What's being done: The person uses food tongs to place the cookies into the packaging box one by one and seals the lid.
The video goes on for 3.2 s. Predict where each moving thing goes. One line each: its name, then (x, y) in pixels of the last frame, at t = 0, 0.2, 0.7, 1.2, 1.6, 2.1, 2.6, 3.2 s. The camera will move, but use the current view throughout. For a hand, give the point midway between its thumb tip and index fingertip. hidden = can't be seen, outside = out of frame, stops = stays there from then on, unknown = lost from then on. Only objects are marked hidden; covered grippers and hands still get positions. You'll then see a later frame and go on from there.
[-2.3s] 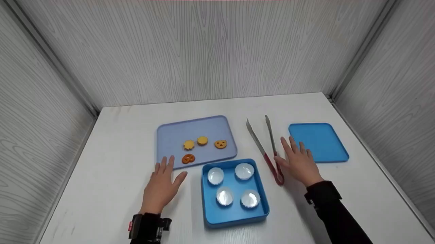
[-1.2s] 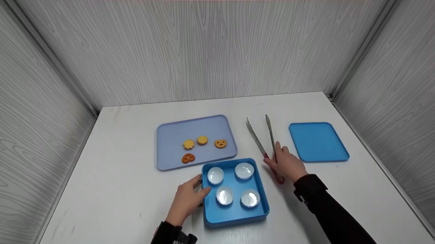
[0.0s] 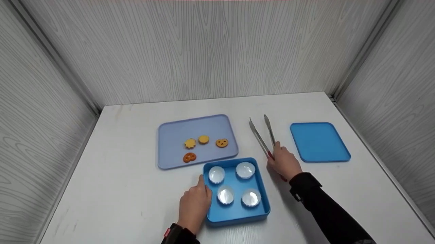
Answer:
metal tongs with red handles: (269, 148) (269, 146) (265, 144) (255, 152) (255, 151) (255, 151) (255, 152) (257, 148)
right hand: (271, 147) (273, 146) (269, 150) (262, 155) (260, 153) (261, 153) (261, 154) (265, 151)

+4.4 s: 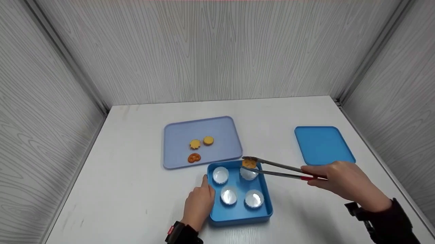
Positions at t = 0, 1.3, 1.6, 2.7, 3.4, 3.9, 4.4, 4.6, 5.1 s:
metal tongs with red handles: (286, 171) (283, 175) (284, 177) (270, 159) (254, 152) (248, 151) (243, 149) stops
chocolate chip cookie: (249, 163) (247, 172) stops
right hand: (302, 174) (294, 179) (294, 179) (281, 162) (263, 157) (255, 155) (250, 154) (247, 153) (245, 151)

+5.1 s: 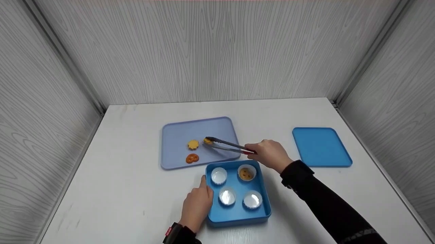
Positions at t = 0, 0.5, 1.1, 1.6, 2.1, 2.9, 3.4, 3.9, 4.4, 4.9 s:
metal tongs with red handles: (239, 148) (241, 149) (247, 152) (253, 160) (257, 173) (255, 177) (255, 178) (256, 179) (258, 178) (262, 176)
round yellow cookie: (209, 141) (213, 141) (216, 141) (216, 149) (219, 166) (219, 171) (218, 174) stops
right hand: (244, 151) (246, 151) (254, 154) (263, 162) (269, 174) (266, 177) (265, 179) (268, 179) (271, 179) (272, 176)

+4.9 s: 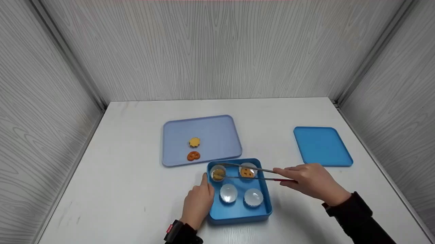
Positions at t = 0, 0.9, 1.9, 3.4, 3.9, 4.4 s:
metal tongs with red handles: (264, 175) (253, 155) (238, 150) (231, 150) (237, 150) (246, 150)
flower-shaped yellow cookie: (194, 142) (194, 142) (194, 142) (196, 142) (203, 141) (209, 138)
right hand: (274, 174) (264, 158) (242, 153) (233, 150) (241, 151) (252, 152)

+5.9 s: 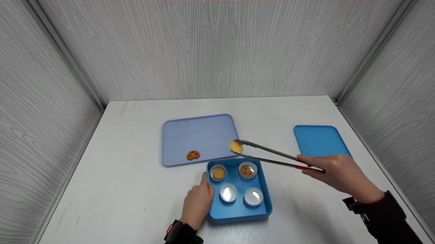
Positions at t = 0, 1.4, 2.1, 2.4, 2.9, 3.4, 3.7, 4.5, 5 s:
metal tongs with red handles: (283, 159) (298, 189) (297, 191) (297, 191) (298, 191) (298, 189) (300, 183) (276, 159) (261, 154)
flower-shaped yellow cookie: (237, 147) (253, 191) (252, 195) stops
right hand: (298, 163) (316, 190) (312, 191) (310, 191) (311, 193) (313, 191) (316, 185) (289, 161) (270, 155)

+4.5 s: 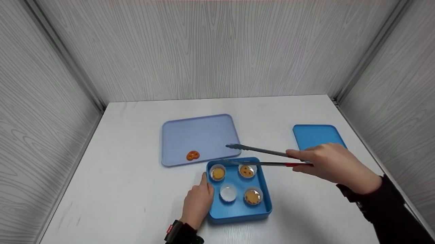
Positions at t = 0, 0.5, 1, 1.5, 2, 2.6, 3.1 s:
metal tongs with red handles: (275, 159) (260, 153) (246, 150) (236, 151) (232, 152) (241, 148) (235, 150)
brown pretzel-shaped cookie: (193, 155) (193, 155) (193, 155) (193, 155) (192, 155) (200, 147) (200, 147)
right hand: (287, 161) (269, 155) (253, 151) (242, 152) (236, 152) (244, 148) (239, 150)

